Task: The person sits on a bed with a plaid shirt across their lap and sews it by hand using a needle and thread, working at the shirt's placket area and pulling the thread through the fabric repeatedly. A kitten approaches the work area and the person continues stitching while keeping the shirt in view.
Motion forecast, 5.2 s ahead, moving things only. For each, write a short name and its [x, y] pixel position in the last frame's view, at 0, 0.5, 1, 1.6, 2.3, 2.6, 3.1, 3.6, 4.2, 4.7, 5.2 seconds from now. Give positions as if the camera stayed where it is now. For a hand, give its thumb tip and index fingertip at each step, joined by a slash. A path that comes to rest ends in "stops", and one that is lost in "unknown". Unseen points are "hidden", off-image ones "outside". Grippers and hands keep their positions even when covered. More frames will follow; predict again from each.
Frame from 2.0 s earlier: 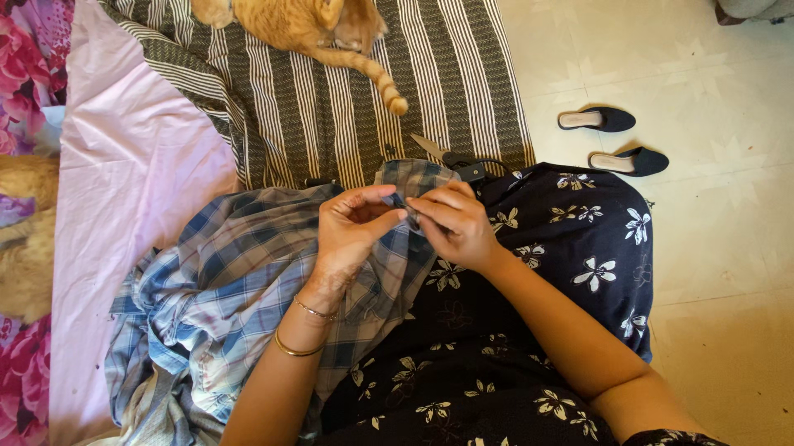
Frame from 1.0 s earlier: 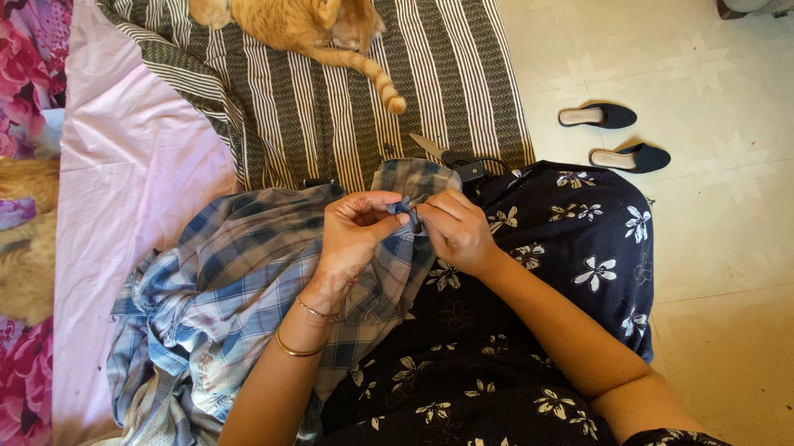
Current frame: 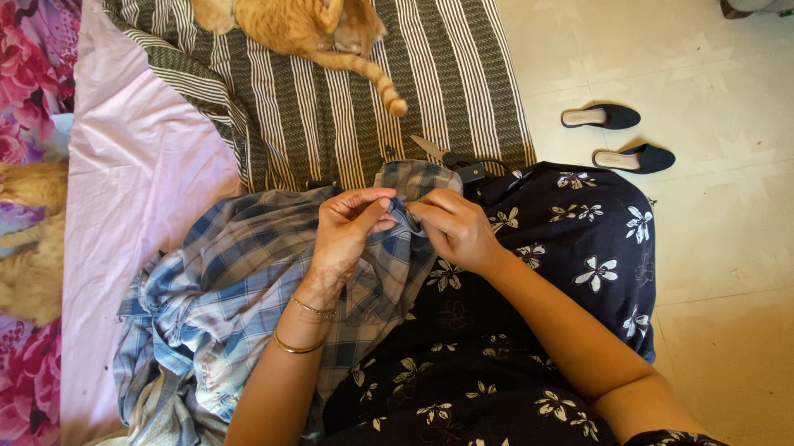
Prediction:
sewing needle with thread: [407, 208] [406, 208] [409, 206] [409, 203] [411, 204] [411, 206] [409, 208] [422, 195] [439, 171] [416, 205] [417, 230]
left hand: [385, 201]/[392, 192] [381, 198]/[387, 187] [386, 200]/[392, 190] [385, 200]/[389, 190] [386, 200]/[392, 189] [387, 202]/[394, 192] [387, 201]/[394, 193] [382, 198]/[385, 188] [384, 204]/[385, 190] [387, 211]/[394, 201] [394, 215]/[397, 209]
right hand: [423, 215]/[413, 205] [421, 218]/[413, 207] [424, 217]/[415, 206] [425, 214]/[414, 205] [422, 216]/[413, 205] [422, 219]/[415, 208] [424, 218]/[414, 209] [437, 197]/[432, 190] [445, 180]/[444, 167] [427, 209]/[419, 209] [436, 226]/[425, 231]

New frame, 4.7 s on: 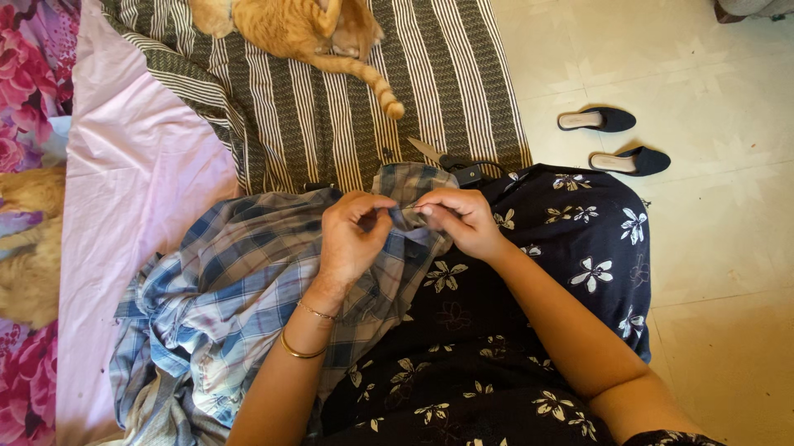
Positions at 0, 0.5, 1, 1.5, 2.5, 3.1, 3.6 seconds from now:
sewing needle with thread: [413, 207] [415, 233] [460, 190] [481, 153] [421, 202] [416, 207] [404, 214]
left hand: [384, 213]/[391, 203] [392, 218]/[394, 211] [367, 200]/[369, 189] [381, 207]/[381, 186] [398, 223]/[403, 203] [404, 227]/[410, 202] [408, 229]/[413, 203]
right hand: [425, 211]/[417, 211] [434, 228]/[422, 233] [472, 191]/[463, 192] [486, 162]/[478, 150] [451, 201]/[432, 193] [443, 204]/[426, 197] [424, 223]/[410, 211]

